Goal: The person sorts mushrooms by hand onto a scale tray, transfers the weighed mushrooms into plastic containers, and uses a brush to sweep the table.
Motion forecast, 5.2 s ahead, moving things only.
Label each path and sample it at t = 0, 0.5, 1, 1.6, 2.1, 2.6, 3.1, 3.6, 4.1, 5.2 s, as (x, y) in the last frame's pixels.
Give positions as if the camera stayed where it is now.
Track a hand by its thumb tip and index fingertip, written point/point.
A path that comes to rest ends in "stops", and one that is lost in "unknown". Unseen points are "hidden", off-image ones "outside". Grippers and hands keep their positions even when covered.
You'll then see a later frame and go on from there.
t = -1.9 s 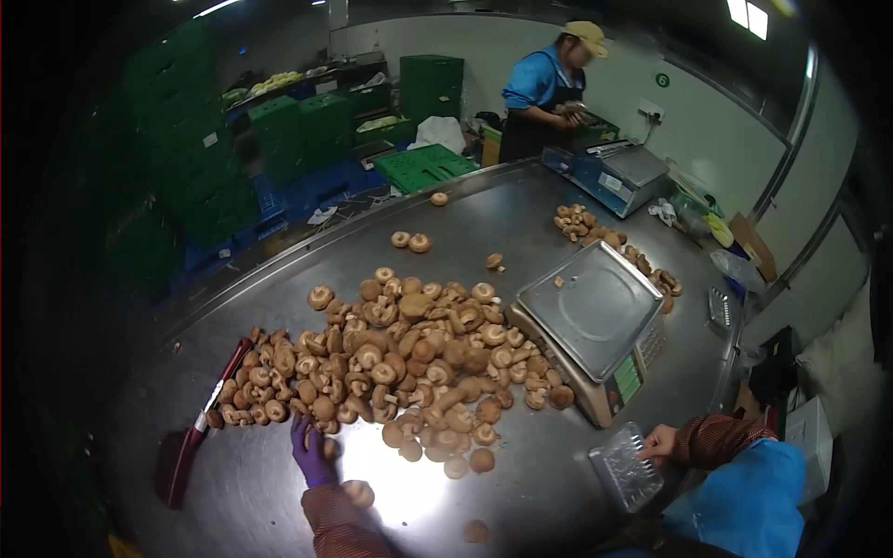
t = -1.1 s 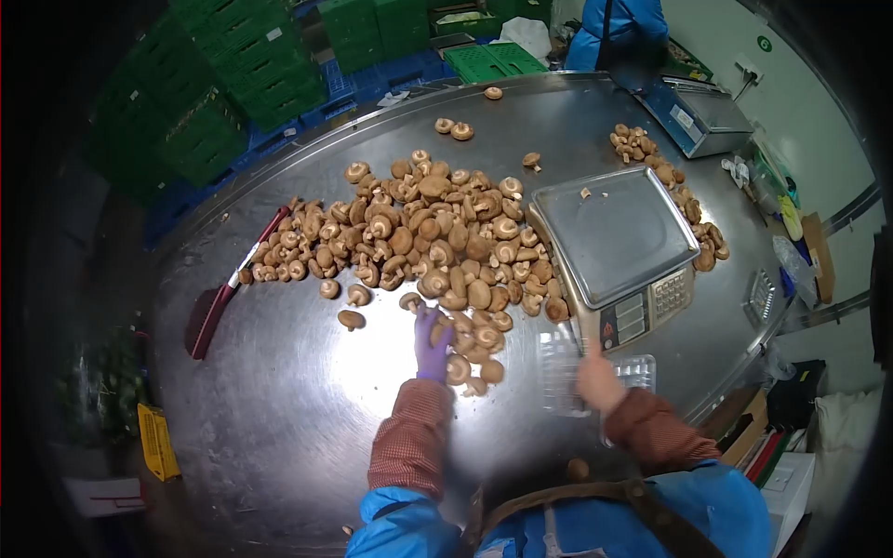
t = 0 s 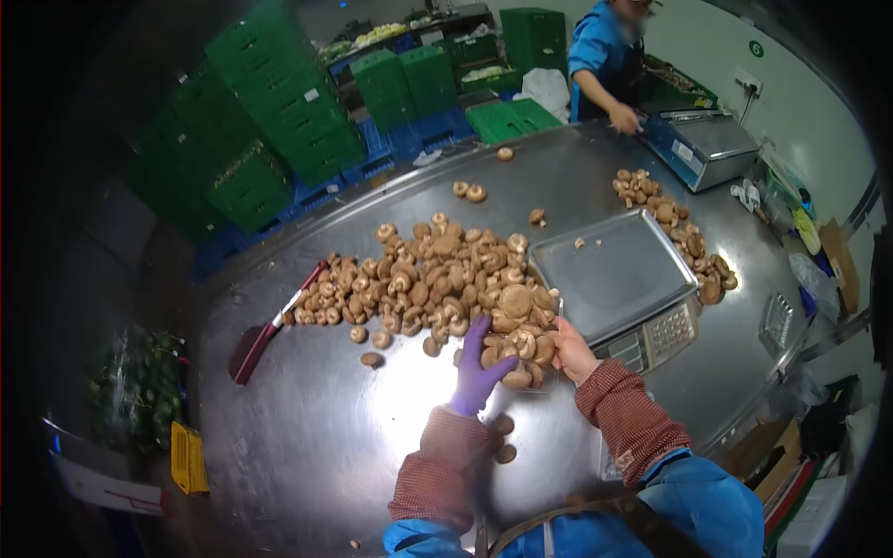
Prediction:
clear plastic container: (523, 343) (609, 287) (609, 283) (609, 283) (609, 283) (609, 283) (658, 277) (731, 340) (732, 311) (699, 254)
brown mushroom: hidden hidden (573, 293) (576, 326) (587, 325) (602, 293) hidden hidden hidden hidden
left hand: (512, 359)/(487, 318) (600, 297)/(586, 272) (600, 284)/(592, 283) (528, 360)/(517, 341) (593, 337)/(587, 307) (602, 300)/(575, 276) (660, 269)/(642, 250) (734, 327)/(721, 310) (730, 319)/(726, 298) (526, 452)/(494, 451)
right hand: (549, 333)/(542, 317) (624, 279)/(620, 278) (647, 280)/(652, 273) (671, 303)/(670, 301) (672, 304)/(672, 302) (641, 276)/(646, 256) (669, 263)/(680, 242) (736, 330)/(755, 318) (730, 305)/(750, 311) (654, 389)/(663, 383)

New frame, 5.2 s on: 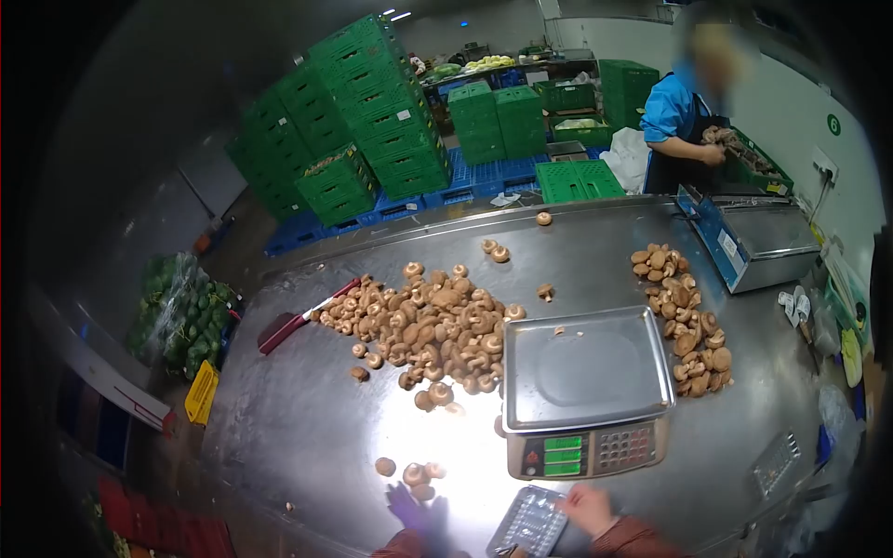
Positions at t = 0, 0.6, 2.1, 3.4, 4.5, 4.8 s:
clear plastic container: (530, 523) (533, 528) (469, 444) (453, 410) (580, 377) (580, 377)
left hand: (437, 497)/(406, 483) (456, 436)/(432, 403) (424, 395)/(399, 371) (407, 394)/(406, 377) (504, 369)/(499, 347) (486, 384)/(482, 371)
right hand: (568, 498)/(582, 496) (550, 525)/(553, 531) (482, 435)/(502, 413) (470, 403)/(472, 390) (637, 392)/(644, 376) (633, 394)/(637, 382)

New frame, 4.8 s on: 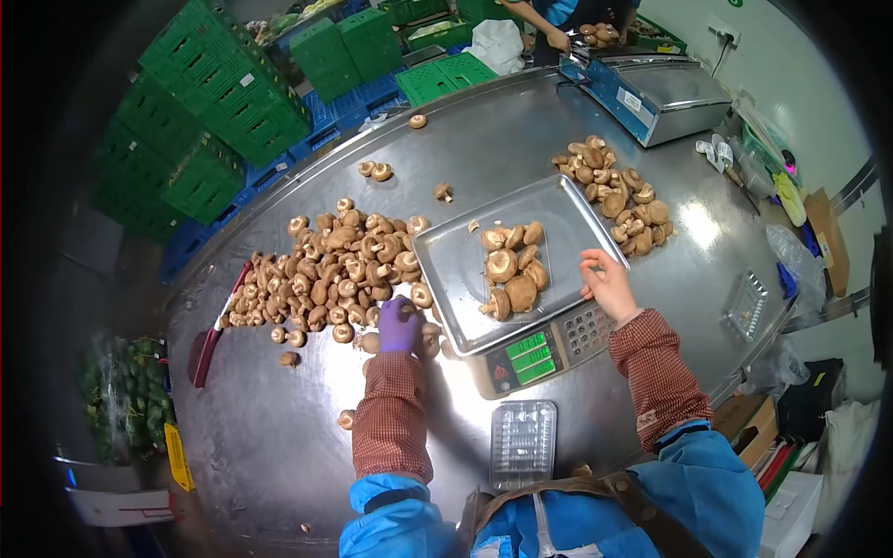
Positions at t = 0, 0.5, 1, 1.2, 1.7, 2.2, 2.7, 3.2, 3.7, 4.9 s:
left hand: (418, 314)/(408, 302) (524, 252)/(512, 221) (433, 328)/(417, 311) (429, 315)/(406, 300) (497, 292)/(477, 268) (472, 299)/(460, 266) (479, 292)/(475, 267) (497, 310)/(469, 277) (418, 306)/(402, 286) (450, 297)/(438, 274)
right hand: (583, 271)/(582, 257) (577, 272)/(574, 257) (489, 272)/(479, 259) (492, 277)/(483, 263) (528, 282)/(529, 277) (579, 342)/(579, 339) (572, 335)/(578, 330) (552, 275)/(550, 266) (571, 267)/(569, 261) (553, 266)/(563, 240)

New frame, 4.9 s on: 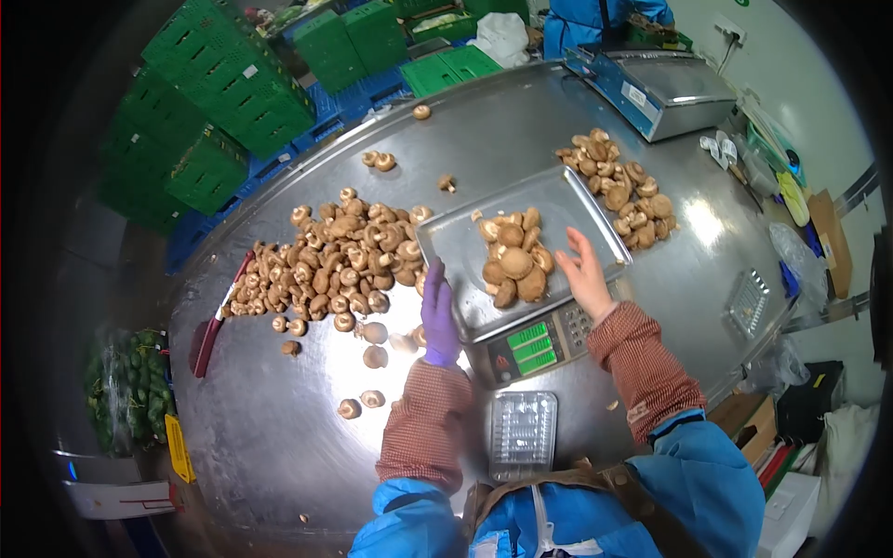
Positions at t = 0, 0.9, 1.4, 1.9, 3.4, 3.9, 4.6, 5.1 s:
clear plastic container: (515, 257) (681, 275) (689, 264) (665, 241) (653, 230) stops
clear plastic container: (522, 434) hidden hidden hidden (499, 422) (502, 440) (448, 450) (411, 428)
left hand: (452, 286)/(440, 263) (684, 271)/(662, 245) (691, 278)/(688, 249) (673, 304)/(678, 277) (417, 443)/(400, 409) (400, 408)/(374, 377) (360, 392)/(323, 368) (346, 365)/(307, 353)
right hand: (556, 256)/(566, 230) (686, 275)/(705, 251) (675, 268)/(703, 267) (661, 232)/(691, 245) (526, 439)/(535, 441) (528, 440)/(535, 446) (464, 429)/(469, 432) (435, 427)/(431, 391)

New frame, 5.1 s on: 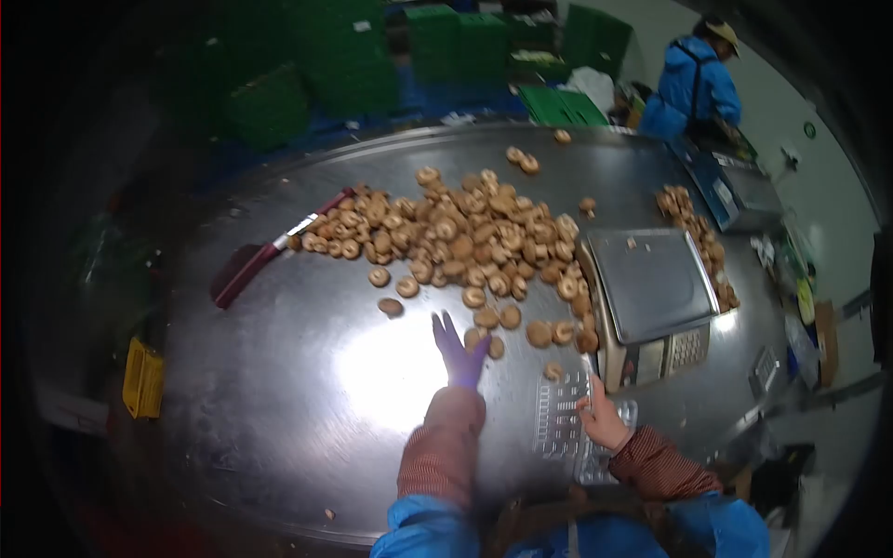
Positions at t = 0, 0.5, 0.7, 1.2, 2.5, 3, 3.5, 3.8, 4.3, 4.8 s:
clear plastic container: (564, 413) (534, 343) (532, 328) (521, 304) (672, 291) stops
brown mushroom: hidden hidden hidden hidden hidden (619, 328) (685, 303) stops
brown mushroom: hidden hidden hidden hidden hidden hidden (613, 261) (575, 262) (664, 269) (695, 292)
left hand: (488, 340)/(443, 315) (486, 291)/(465, 269) (492, 289)/(489, 274) (499, 273)/(499, 261) (675, 243)/(659, 231) (644, 344)/(644, 311) (700, 310)/(702, 287) (575, 281)/(569, 266) (656, 273)/(645, 260) (685, 277)/(676, 259)
right hand: (583, 414)/(589, 378) (560, 341)/(580, 310) (553, 323)/(565, 296) (543, 300)/(550, 281) (696, 306)/(696, 283) (715, 332)/(713, 318) (711, 299)/(701, 290) (722, 313)/(718, 305) (712, 319)/(712, 309) (703, 303)/(708, 286)

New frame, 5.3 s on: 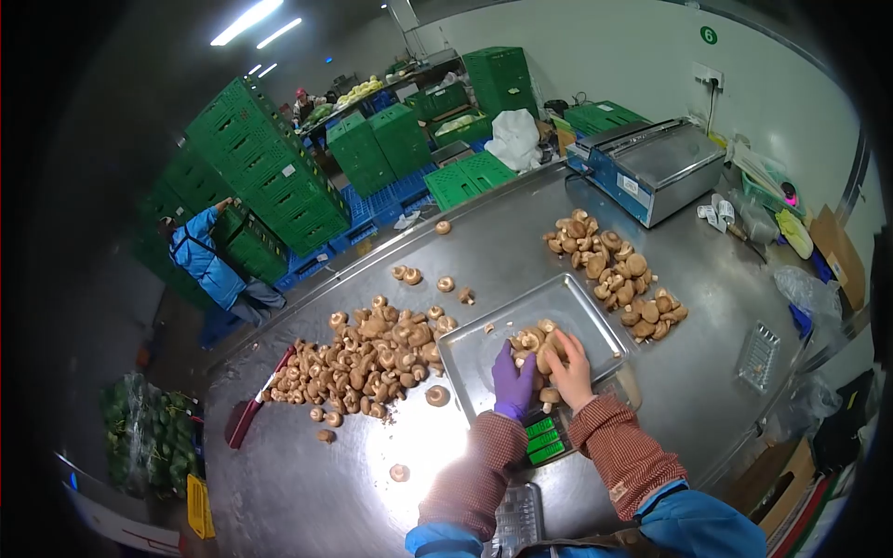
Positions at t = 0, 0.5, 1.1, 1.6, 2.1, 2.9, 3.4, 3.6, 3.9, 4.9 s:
red-handled brush: (258, 398) (258, 398) (258, 398) (258, 398) (258, 398) (258, 398) hidden hidden hidden (335, 457)
clear plastic container: (540, 363) (687, 349) (686, 342) (679, 344) (679, 344) hidden hidden hidden hidden hidden
clear plastic container: (515, 520) (515, 520) (515, 520) (515, 511) (516, 521) (547, 500) hidden hidden hidden (519, 523)
left hand: (531, 355)/(507, 339) (687, 349)/(666, 329) (684, 362)/(674, 337) (526, 479)/(500, 466) (408, 493)/(370, 479) (269, 391)/(261, 391) unknown
right hand: (548, 354)/(560, 330) (696, 358)/(710, 333) (685, 348)/(707, 341) (693, 345)/(709, 337) (523, 516)/(537, 520) (531, 519)/(545, 521) unknown

